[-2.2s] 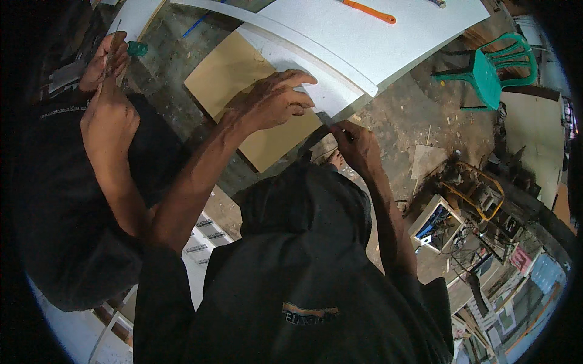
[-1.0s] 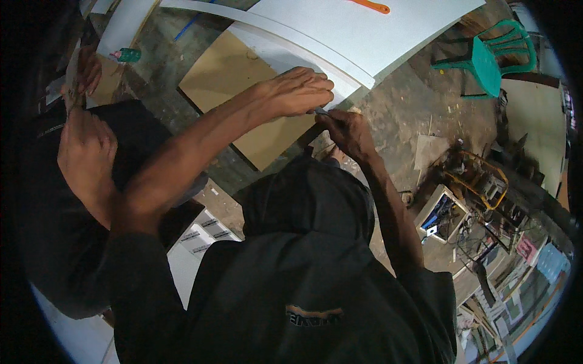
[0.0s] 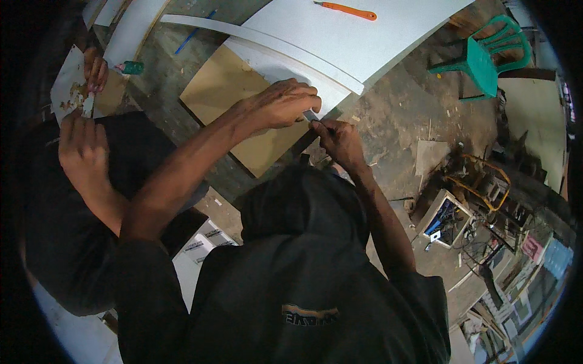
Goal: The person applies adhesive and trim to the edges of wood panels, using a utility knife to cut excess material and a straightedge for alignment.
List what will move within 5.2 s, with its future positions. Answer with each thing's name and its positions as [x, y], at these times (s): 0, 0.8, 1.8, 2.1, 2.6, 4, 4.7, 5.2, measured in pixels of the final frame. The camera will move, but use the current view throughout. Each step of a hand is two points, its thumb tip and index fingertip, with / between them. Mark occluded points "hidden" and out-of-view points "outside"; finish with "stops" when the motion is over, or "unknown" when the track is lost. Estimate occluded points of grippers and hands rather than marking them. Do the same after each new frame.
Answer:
red utility knife: [314, 118] [317, 125] [370, 164] [368, 167] [338, 134] [319, 119] stops
left hand: [298, 113]/[311, 108] [299, 119]/[305, 108] [304, 118]/[313, 113] [305, 117]/[310, 113] [295, 119]/[303, 117] [294, 111]/[301, 103] [296, 116]/[303, 96] [302, 115]/[299, 110]
right hand: [316, 127]/[318, 132] [318, 128]/[323, 138] [317, 134]/[320, 133] [317, 132]/[322, 131] [336, 138]/[343, 145] [324, 124]/[328, 120] [319, 121]/[325, 118] [318, 125]/[324, 119]

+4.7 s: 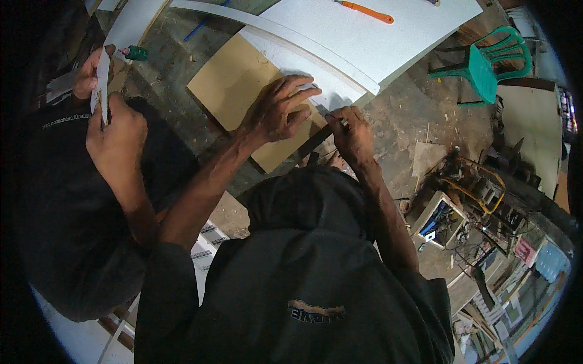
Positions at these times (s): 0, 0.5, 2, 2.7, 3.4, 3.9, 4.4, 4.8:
red utility knife: [326, 115] [327, 117] [332, 112] [339, 126] [351, 133] [324, 102] [319, 101] [319, 99]
left hand: [309, 112]/[316, 92] [314, 111]/[311, 106] [306, 103]/[313, 92] [263, 91]/[254, 75] [263, 89]/[255, 73] [264, 90]/[256, 73] [264, 89]/[255, 73] [266, 84]/[251, 66]
right hand: [330, 118]/[336, 116] [329, 122]/[335, 116] [333, 117]/[340, 114] [327, 133]/[332, 127] [352, 147]/[351, 145] [331, 117]/[333, 110] stops

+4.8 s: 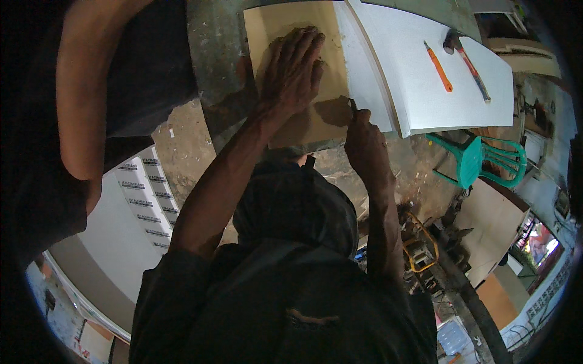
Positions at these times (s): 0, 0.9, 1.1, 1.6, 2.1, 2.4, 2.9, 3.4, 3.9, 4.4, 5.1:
red utility knife: [353, 107] [356, 122] [359, 134] [357, 109] [355, 110] [355, 113] [357, 132] [385, 169] [372, 171] [375, 158] [353, 121]
left hand: [321, 63]/[320, 38] [320, 60]/[321, 33] [325, 62]/[326, 36] [323, 63]/[324, 36] [322, 62]/[324, 36] [320, 62]/[321, 37] [323, 64]/[324, 38] [338, 108]/[354, 102] [339, 116]/[345, 110] [334, 116]/[361, 107] [328, 99]/[342, 71]
right hand: [355, 128]/[359, 124] [355, 140]/[362, 139] [358, 153]/[363, 141] [355, 124]/[360, 123] [357, 127]/[361, 123] [356, 134]/[360, 131] [358, 147]/[362, 145] [377, 175]/[379, 176] [365, 175]/[371, 175] [366, 160]/[370, 160] [350, 130]/[353, 132]

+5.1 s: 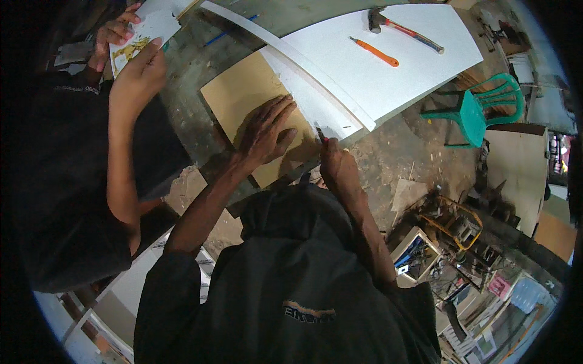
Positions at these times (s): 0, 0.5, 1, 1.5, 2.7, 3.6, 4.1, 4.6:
red utility knife: [323, 138] [316, 132] [318, 132] [329, 149] [404, 202] [302, 91] [279, 61] [284, 68]
left hand: [293, 131]/[293, 102] [280, 114]/[268, 89] [282, 112]/[270, 87] [281, 114]/[273, 89] [367, 107]/[346, 77] [254, 96]/[234, 78] [261, 99]/[234, 77] [260, 97]/[232, 78]
right hand: [324, 147]/[329, 148] [319, 141]/[325, 142] [322, 145]/[326, 141] [333, 159]/[336, 155] [403, 202]/[395, 204] [302, 102]/[310, 99] [275, 72]/[291, 69] [285, 81]/[298, 80]

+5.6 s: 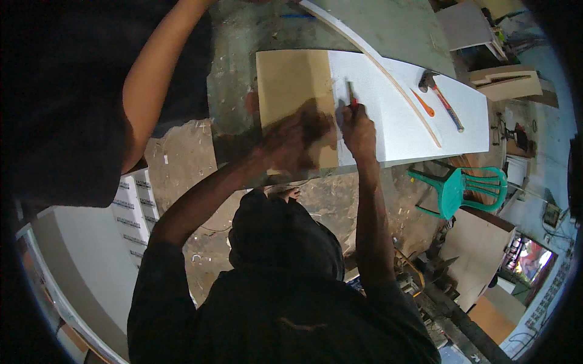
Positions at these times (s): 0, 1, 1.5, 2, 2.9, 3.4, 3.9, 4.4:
red utility knife: [353, 102] [340, 112] [339, 112] [339, 132] [344, 182] [376, 225] [402, 228] [342, 65]
left hand: [317, 151]/[328, 125] [304, 101]/[300, 76] [305, 100]/[300, 75] [305, 99]/[301, 74] [302, 99]/[298, 74] [343, 141]/[335, 110] [335, 175]/[349, 150] [265, 157]/[259, 131]
right hand: [347, 107]/[353, 112] [333, 119]/[340, 123] [333, 120]/[343, 120] [337, 140]/[345, 142] [335, 192]/[342, 189] [366, 224]/[368, 224] [392, 221]/[389, 220] [328, 68]/[332, 65]

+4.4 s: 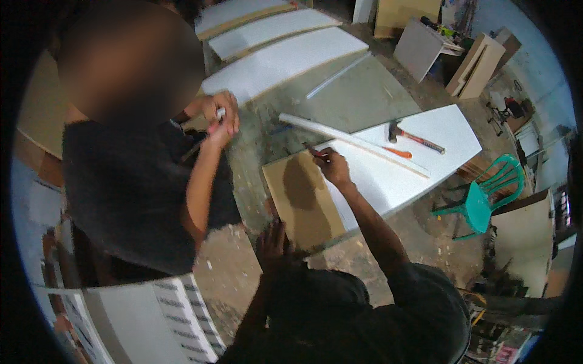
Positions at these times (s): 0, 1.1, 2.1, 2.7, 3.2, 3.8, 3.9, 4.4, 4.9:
red utility knife: [321, 156] [295, 136] stops
long white-faced wood strip: [357, 142] [357, 136] [311, 101] stops
orange scoring cutter: [397, 152] [397, 152] [404, 154] [341, 117] stops
claw hammer: [415, 138] [415, 138] [415, 138] [415, 138] [400, 119] [370, 101] stops
wood panel with white laminate: [378, 171] [378, 171] [378, 171] [378, 171] [378, 171] [378, 171] [383, 168] [383, 183] [386, 185]
left hand: [291, 242]/[281, 223] [231, 133]/[220, 122] [297, 246]/[286, 228] [289, 246]/[274, 228] [285, 244]/[272, 228] [303, 248]/[284, 244] [304, 246]/[284, 242] [316, 272]/[300, 274] [337, 279]/[306, 269]
right hand: [316, 160]/[319, 155] [356, 140]/[363, 139] [387, 159]/[388, 154] [346, 131]/[349, 124] [370, 128]/[374, 115] [418, 166]/[429, 163] [435, 182]/[441, 183] [438, 172]/[430, 176] [444, 174]/[438, 175]

